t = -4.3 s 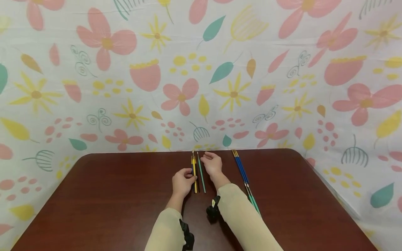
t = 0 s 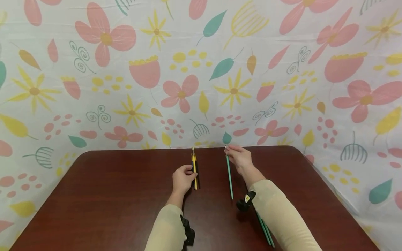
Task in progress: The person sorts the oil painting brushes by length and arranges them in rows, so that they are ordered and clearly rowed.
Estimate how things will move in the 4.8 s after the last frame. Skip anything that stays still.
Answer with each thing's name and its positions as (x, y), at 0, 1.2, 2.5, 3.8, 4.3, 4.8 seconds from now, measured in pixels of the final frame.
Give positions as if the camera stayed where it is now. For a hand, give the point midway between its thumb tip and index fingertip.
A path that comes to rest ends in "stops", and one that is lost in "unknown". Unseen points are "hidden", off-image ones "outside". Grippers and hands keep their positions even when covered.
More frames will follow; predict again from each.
long green paintbrush: (229, 173) (244, 178) (262, 197) (265, 209) (263, 211) (260, 210)
right hand: (234, 148) (250, 152) (261, 166) (258, 179) (257, 180) (260, 171)

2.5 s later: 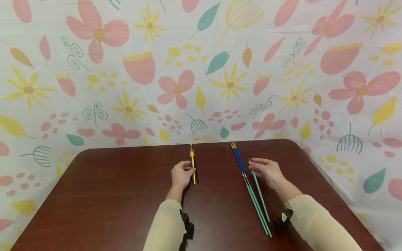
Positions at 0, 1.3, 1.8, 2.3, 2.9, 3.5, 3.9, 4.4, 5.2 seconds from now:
long green paintbrush: (259, 190) (262, 201) (260, 203) (256, 201) stops
right hand: (259, 160) (256, 172) (255, 174) (257, 165) (246, 155) (232, 151) (225, 150) (217, 149) (206, 146)

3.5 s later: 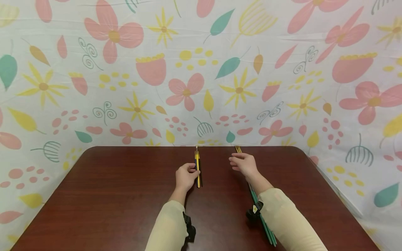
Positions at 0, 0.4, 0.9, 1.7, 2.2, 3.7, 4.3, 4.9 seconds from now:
short blue paintbrush: (200, 169) (200, 169) (200, 170) (200, 170) (201, 171) (200, 170) (204, 169) (214, 168)
right hand: (238, 156) (230, 154) (223, 153) (212, 149) (209, 152) (205, 153) (208, 153) (218, 152)

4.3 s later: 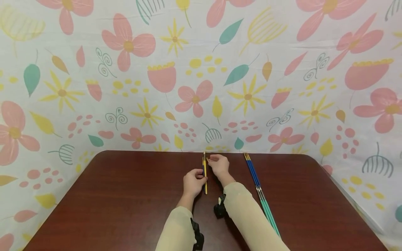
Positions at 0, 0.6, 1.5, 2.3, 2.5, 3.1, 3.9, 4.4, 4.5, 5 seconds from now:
short blue paintbrush: (212, 175) (222, 174) (234, 172) (251, 171) (256, 169) stops
right hand: (216, 159) (226, 158) (240, 154) (255, 150) (259, 149) (263, 151) (261, 152) stops

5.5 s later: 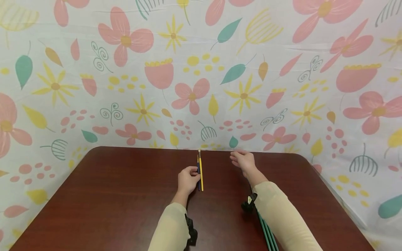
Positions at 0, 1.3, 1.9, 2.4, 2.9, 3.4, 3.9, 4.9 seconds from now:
long yellow paintbrush: (201, 170) (201, 170) (201, 170) (206, 174) (209, 172) (210, 170) (212, 170) (219, 172)
right hand: (241, 151) (210, 150) (207, 153) (209, 154) (215, 154) (217, 152) (218, 150) (225, 152)

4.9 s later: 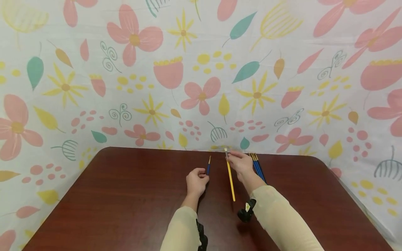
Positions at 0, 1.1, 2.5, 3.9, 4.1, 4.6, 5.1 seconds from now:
long yellow paintbrush: (230, 175) (262, 182) (281, 207) (284, 223) stops
right hand: (235, 154) (268, 158) (283, 181) (282, 196) stops

